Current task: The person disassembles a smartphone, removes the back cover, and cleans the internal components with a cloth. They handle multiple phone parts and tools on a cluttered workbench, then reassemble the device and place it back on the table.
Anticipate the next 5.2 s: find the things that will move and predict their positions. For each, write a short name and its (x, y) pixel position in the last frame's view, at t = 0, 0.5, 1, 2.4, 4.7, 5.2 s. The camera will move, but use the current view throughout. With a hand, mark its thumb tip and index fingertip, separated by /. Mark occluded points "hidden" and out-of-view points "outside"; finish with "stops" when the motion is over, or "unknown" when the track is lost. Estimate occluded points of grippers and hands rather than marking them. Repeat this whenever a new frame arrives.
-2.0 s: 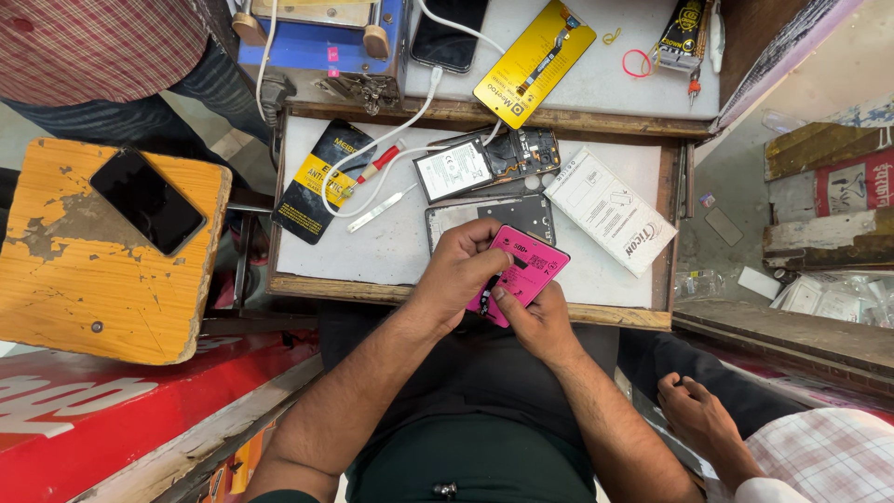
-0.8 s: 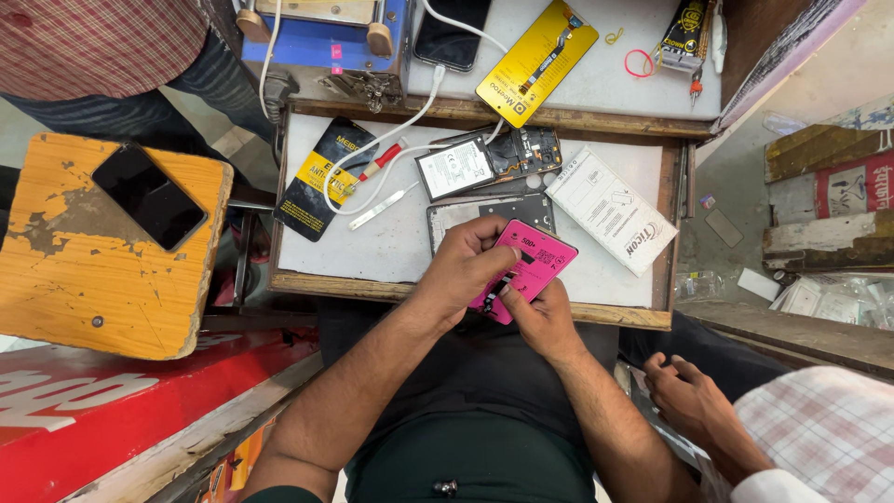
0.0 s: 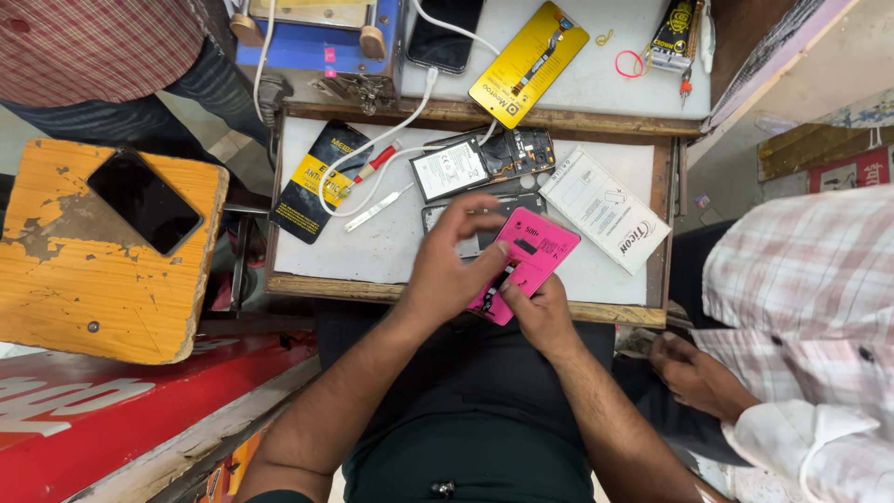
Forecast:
replacement phone screen with pink backing: (524, 264) (520, 262) (515, 262) (516, 262) (489, 279) (489, 282)
left hand: (501, 248)/(495, 211) (505, 251)/(508, 238) (495, 248)/(500, 231) (422, 202)/(417, 198) unknown
right hand: (505, 285)/(498, 274) (505, 286)/(501, 289) (496, 283)/(495, 287) (505, 279)/(502, 264) (478, 295)/(473, 292) (480, 297)/(473, 296)

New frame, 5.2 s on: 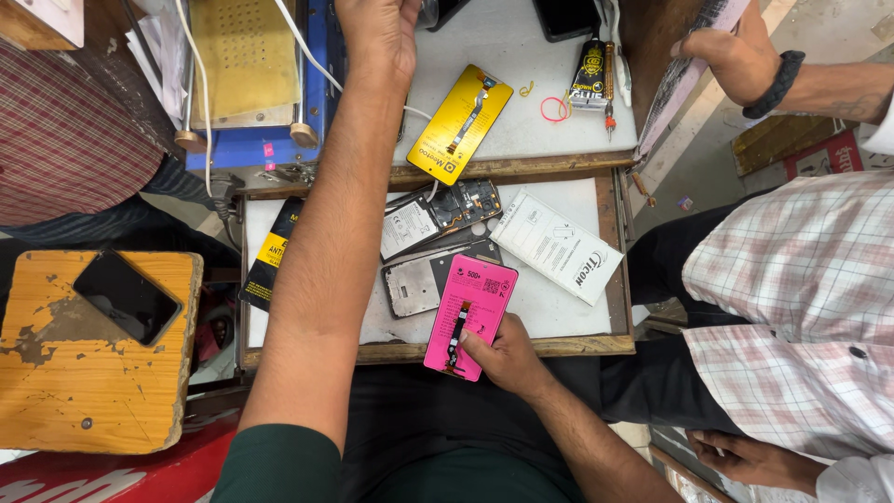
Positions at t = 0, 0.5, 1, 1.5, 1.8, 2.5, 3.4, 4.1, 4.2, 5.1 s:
replacement phone screen with pink backing: (471, 317) (473, 317) (438, 312) (388, 272) (389, 269) (385, 265) (418, 279) (417, 287) (425, 279) (429, 260)
grey and black phone frame: (439, 277) (439, 277) (439, 277) (445, 276) (440, 282) (462, 282) (484, 285) (485, 290) (484, 288) (475, 294)
right hand: (463, 334)/(458, 334) (466, 336)/(460, 332) (440, 327)/(441, 286) (510, 284)/(520, 244) (503, 292)/(515, 225) (522, 282)/(519, 201) (547, 288)/(530, 205) (545, 295)/(527, 210) (543, 295)/(526, 210) (530, 299)/(513, 217)

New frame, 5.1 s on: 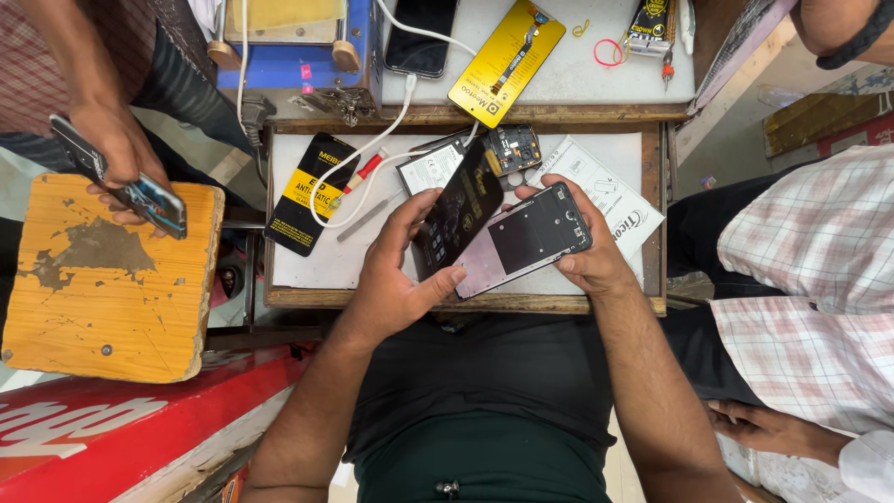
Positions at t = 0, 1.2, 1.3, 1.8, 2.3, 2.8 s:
replacement phone screen with pink backing: (458, 212) (538, 227) (544, 225) (549, 219) (550, 222) (555, 224)
grey and black phone frame: (517, 242) hidden hidden (549, 223) stops
left hand: (464, 273)/(434, 194) (523, 283)/(515, 202) (524, 279)/(512, 201) (471, 248)/(478, 224) (476, 270)/(471, 224) (468, 277)/(471, 252)
right hand: (558, 261)/(544, 176) (557, 254)/(542, 177) (566, 249)/(550, 174) (588, 240)/(579, 163) (587, 243)/(576, 166) (597, 241)/(580, 166)

